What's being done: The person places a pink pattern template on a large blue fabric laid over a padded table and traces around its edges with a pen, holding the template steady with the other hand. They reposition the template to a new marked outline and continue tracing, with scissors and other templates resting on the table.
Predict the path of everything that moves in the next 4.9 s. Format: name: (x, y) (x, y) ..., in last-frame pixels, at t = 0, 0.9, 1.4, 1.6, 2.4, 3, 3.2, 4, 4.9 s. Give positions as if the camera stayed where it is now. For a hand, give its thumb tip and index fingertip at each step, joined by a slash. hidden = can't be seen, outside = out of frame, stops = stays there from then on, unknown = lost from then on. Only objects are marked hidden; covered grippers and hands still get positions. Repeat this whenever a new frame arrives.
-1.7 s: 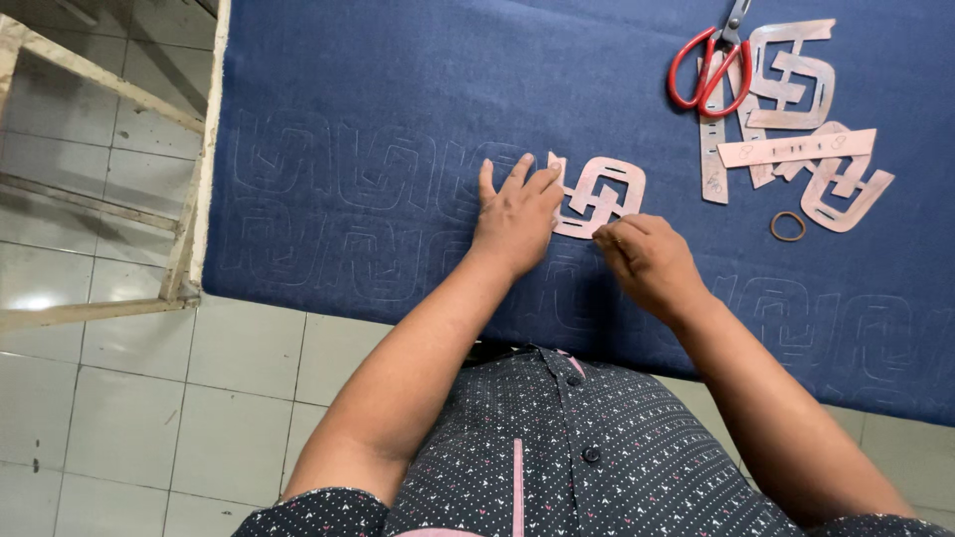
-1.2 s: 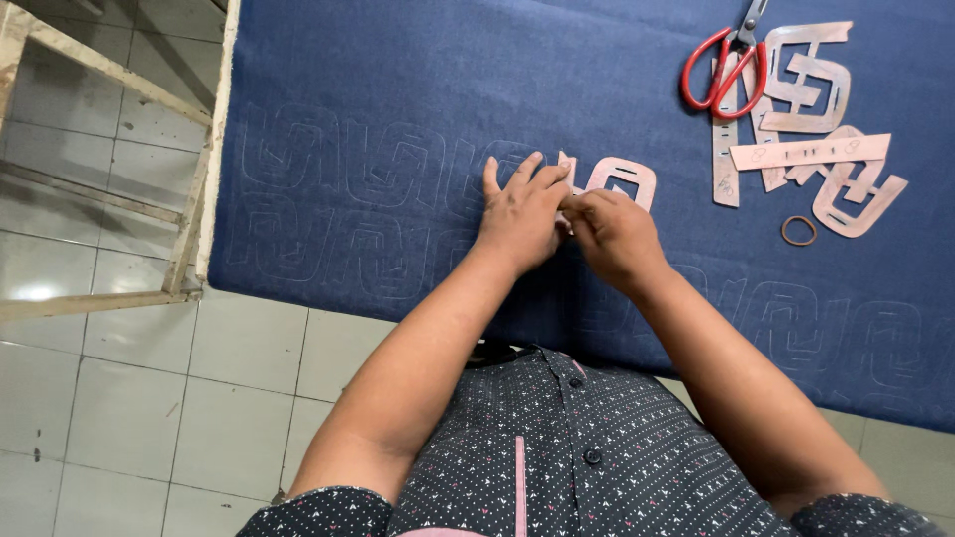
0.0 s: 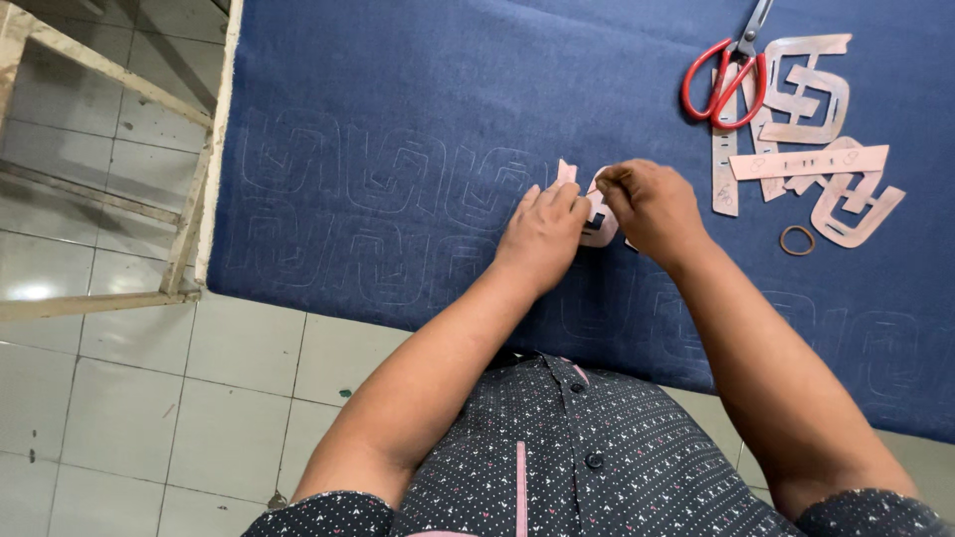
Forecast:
small tracing pen: (601, 179) (647, 246) (638, 242) (646, 228) (622, 181) (609, 219) (621, 219) (604, 227) (653, 187)
left hand: (575, 223)/(581, 210) (586, 236)/(614, 212) (581, 237)/(613, 212) (581, 236)/(612, 211) (575, 228)/(591, 208) (569, 229)/(588, 184) (570, 220)/(589, 179) (569, 224)/(587, 179) (563, 231)/(590, 199)
right hand: (602, 182)/(604, 176) (650, 252)/(652, 247) (639, 248)/(640, 241) (643, 232)/(644, 225) (615, 184)/(619, 179) (607, 226)/(606, 216) (612, 221)/(615, 214) (597, 232)/(598, 226) (639, 185)/(637, 183)

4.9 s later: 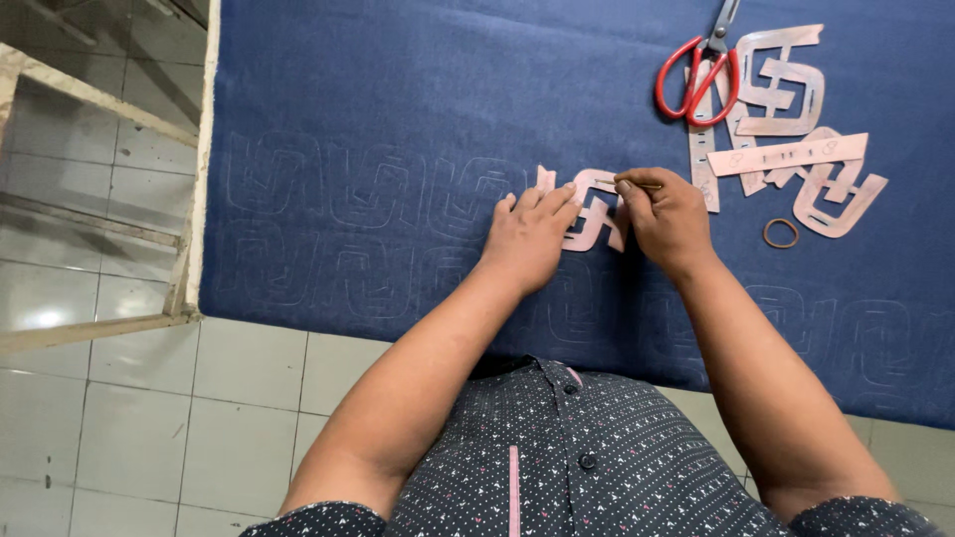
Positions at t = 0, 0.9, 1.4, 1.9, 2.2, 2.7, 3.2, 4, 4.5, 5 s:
pink cut-out pattern template: (583, 209) (550, 221) (559, 216) (602, 239) (671, 219) (675, 224) (658, 229) stops
small tracing pen: (639, 185) hidden hidden hidden hidden hidden hidden hidden hidden (710, 204)
red-handled scissors: (706, 63) (689, 50) (703, 50) stops
pink slotted strip with notched end: (701, 143) (701, 39) (738, 44) stops
pink slotted strip: (743, 136) (751, 53) (790, 61) stops
pink strip with pen markings: (788, 154) (846, 74) (858, 56) stops
pink cut-out pattern template: (780, 82) outside outside stops
pink cut-out pattern template: (828, 185) (858, 125) (863, 115) stops
left hand: (552, 233)/(577, 200) (542, 263)/(542, 213) (542, 252)/(526, 199) (556, 259)/(534, 204) (561, 256)/(548, 211) (619, 261)/(617, 223) (605, 254)/(608, 229) (606, 252)/(608, 226) (606, 251)/(609, 227) (624, 262)/(616, 244)
right hand: (624, 184)/(623, 181) (728, 94)/(737, 63) (773, 172)/(786, 152) (609, 228)/(599, 193) (711, 224)/(733, 223) (720, 260)/(728, 228) (709, 274)/(708, 231) (706, 273)/(708, 229) (707, 273)/(708, 229) (713, 221)/(707, 206)

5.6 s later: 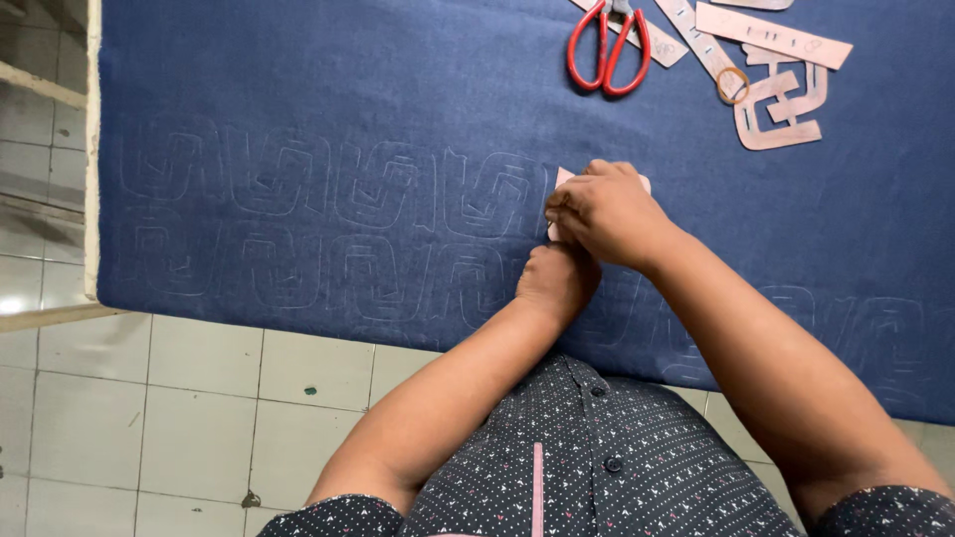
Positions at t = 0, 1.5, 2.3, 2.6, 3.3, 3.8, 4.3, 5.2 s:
small tracing pen: hidden (604, 228) (625, 192) (642, 204) (618, 244) (561, 240) (600, 208) (617, 171)
left hand: (578, 263)/(573, 259) (562, 239)/(561, 219) (553, 233)/(580, 210) (552, 232)/(579, 211) (558, 240)/(557, 225) (553, 259)/(551, 233) (564, 240)/(555, 226) (559, 239)/(589, 213)
right hand: (556, 214)/(555, 211) (602, 234)/(603, 232) (621, 195)/(627, 190) (636, 207)/(639, 203) (616, 252)/(618, 247) (563, 253)/(562, 241) (594, 213)/(598, 208) (614, 172)/(613, 168)

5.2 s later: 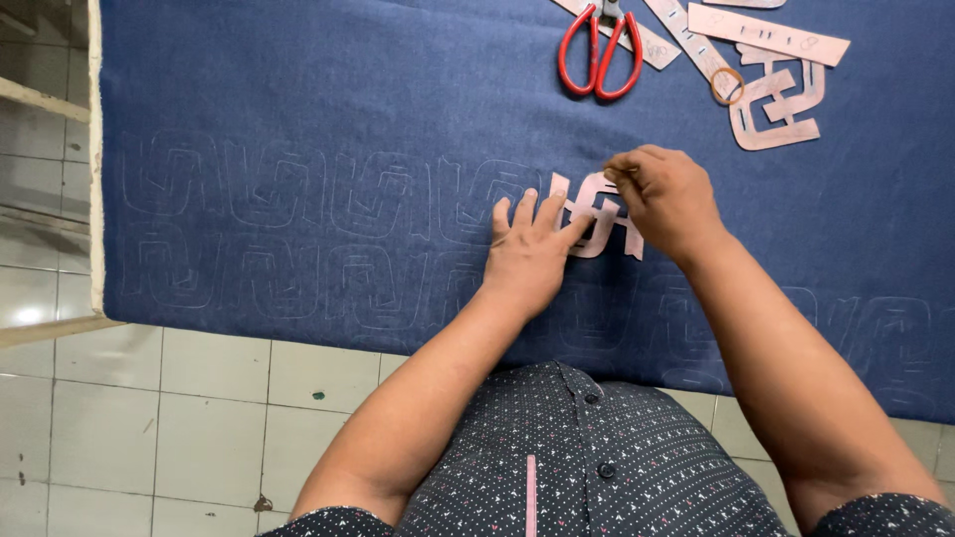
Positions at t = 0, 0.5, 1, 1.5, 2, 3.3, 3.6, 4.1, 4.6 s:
small tracing pen: (615, 173) (656, 245) (647, 257) (647, 239) (652, 196) (609, 229) (605, 234) (602, 244) (635, 206)
left hand: (559, 241)/(589, 214) (557, 242)/(589, 213) (554, 239)/(586, 214) (553, 240)/(585, 214) (557, 240)/(587, 214) (561, 246)/(567, 208) stops
right hand: (612, 174)/(611, 169) (655, 250)/(657, 245) (645, 261)/(647, 253) (640, 241)/(643, 237) (641, 198)/(645, 194) (605, 237)/(606, 229) (602, 242)/(601, 234) (592, 249)/(591, 242) (626, 211)/(628, 204)

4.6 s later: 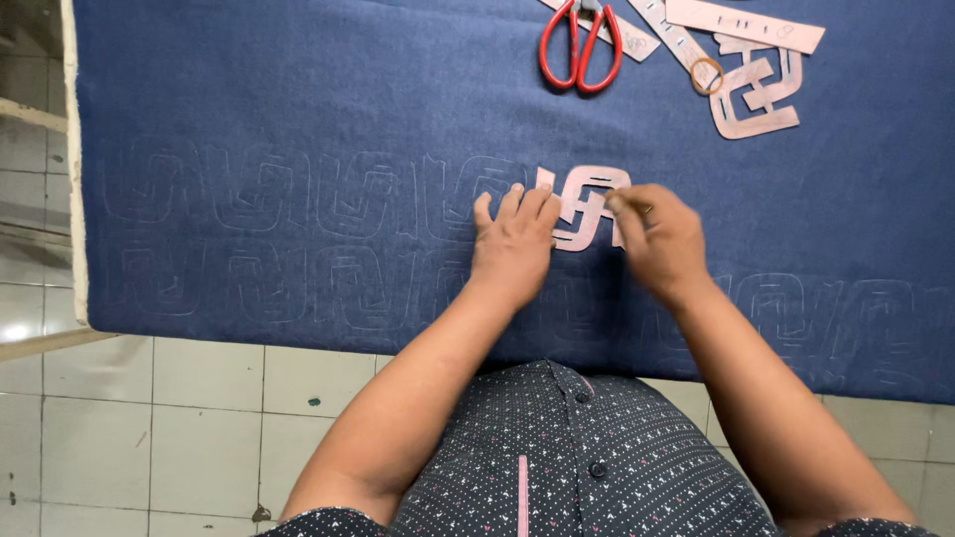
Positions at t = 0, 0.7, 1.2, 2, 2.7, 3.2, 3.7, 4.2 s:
pink cut-out pattern template: (582, 207) (583, 202) (730, 192) (654, 201) stops
small tracing pen: (621, 200) (621, 160) (778, 229) (712, 239) hidden hidden hidden hidden
left hand: (536, 237)/(555, 199) (549, 232)/(570, 193) (541, 226)/(550, 189) (604, 240)/(605, 177) (602, 241)/(606, 184) stops
right hand: (612, 205)/(613, 198) (626, 173)/(618, 153) (742, 225)/(734, 233) (695, 265)/(702, 220) (695, 274)/(702, 229) stops

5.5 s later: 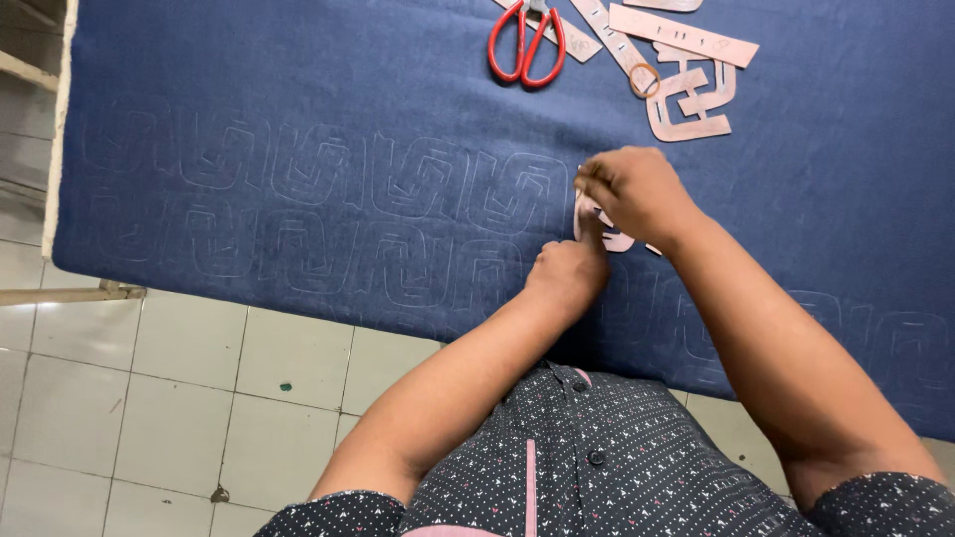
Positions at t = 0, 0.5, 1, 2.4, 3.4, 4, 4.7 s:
small tracing pen: (583, 176) (593, 149) (605, 187) (657, 192) (654, 235) (593, 221) (625, 193)
left hand: (589, 248)/(579, 215) (595, 244)/(579, 205) (579, 227)/(585, 217) (576, 232)/(599, 210) (573, 235)/(579, 212) (580, 242)/(583, 208) (581, 230)/(586, 213)
right hand: (581, 186)/(581, 183) (591, 152)/(590, 148) (604, 189)/(607, 187) (645, 194)/(652, 194) (649, 240)/(649, 237) (590, 226)/(591, 221) (614, 195)/(619, 195)

